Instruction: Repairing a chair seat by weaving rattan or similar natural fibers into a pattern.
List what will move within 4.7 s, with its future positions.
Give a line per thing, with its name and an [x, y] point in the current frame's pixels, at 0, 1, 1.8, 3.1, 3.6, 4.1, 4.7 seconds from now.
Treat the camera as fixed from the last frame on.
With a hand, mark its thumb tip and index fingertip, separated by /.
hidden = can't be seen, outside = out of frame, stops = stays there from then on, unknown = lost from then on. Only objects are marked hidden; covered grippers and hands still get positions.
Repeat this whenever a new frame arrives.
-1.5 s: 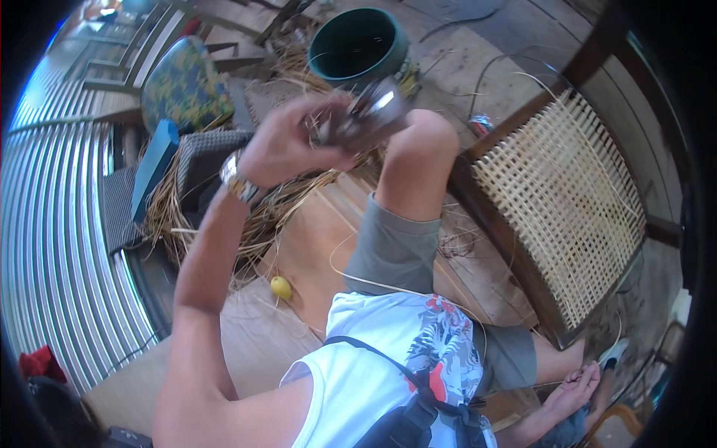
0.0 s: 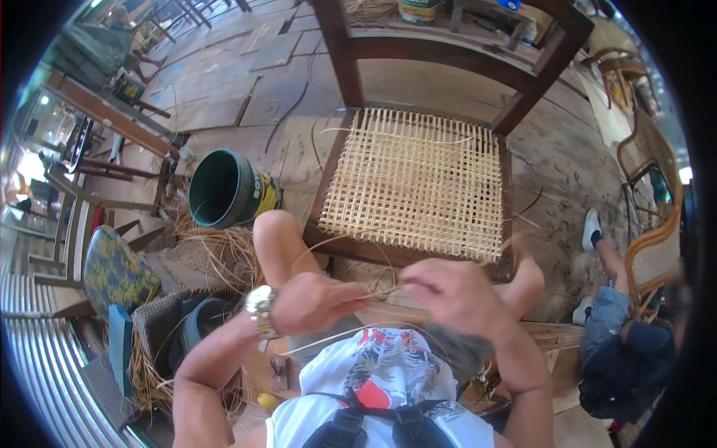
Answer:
long thin rattan strand: [383, 293] [459, 87] [419, 218] [407, 216] [406, 231] [566, 219] [418, 260]
left hand: [354, 310]/[356, 286] [274, 86]/[286, 81] [279, 201]/[278, 206] [283, 202]/[284, 206] [277, 201]/[277, 205] [448, 235]/[434, 186] [225, 271]/[228, 281]
right hand: [415, 288]/[411, 284] [639, 103]/[637, 91] [556, 246]/[558, 252] [562, 239]/[565, 244] [556, 266]/[558, 271] [537, 256]/[533, 258] [580, 228]/[578, 230]

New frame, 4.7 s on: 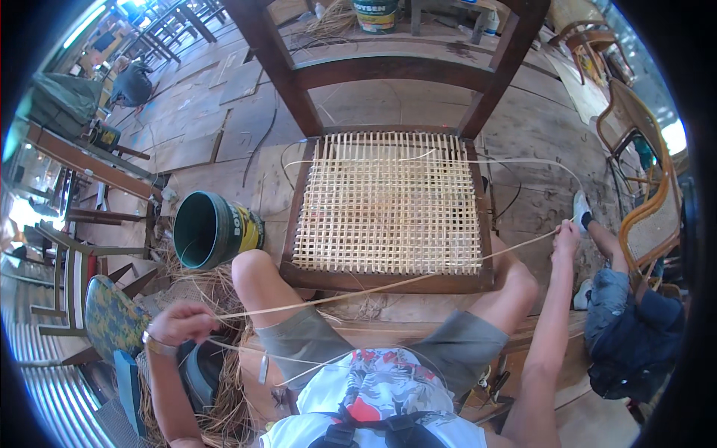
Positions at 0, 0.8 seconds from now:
long thin rattan strand: [392, 284] [371, 272]
left hand: [209, 318]/[214, 326] [207, 290]/[207, 303]
right hand: [563, 218]/[562, 220] [579, 207]/[582, 205]

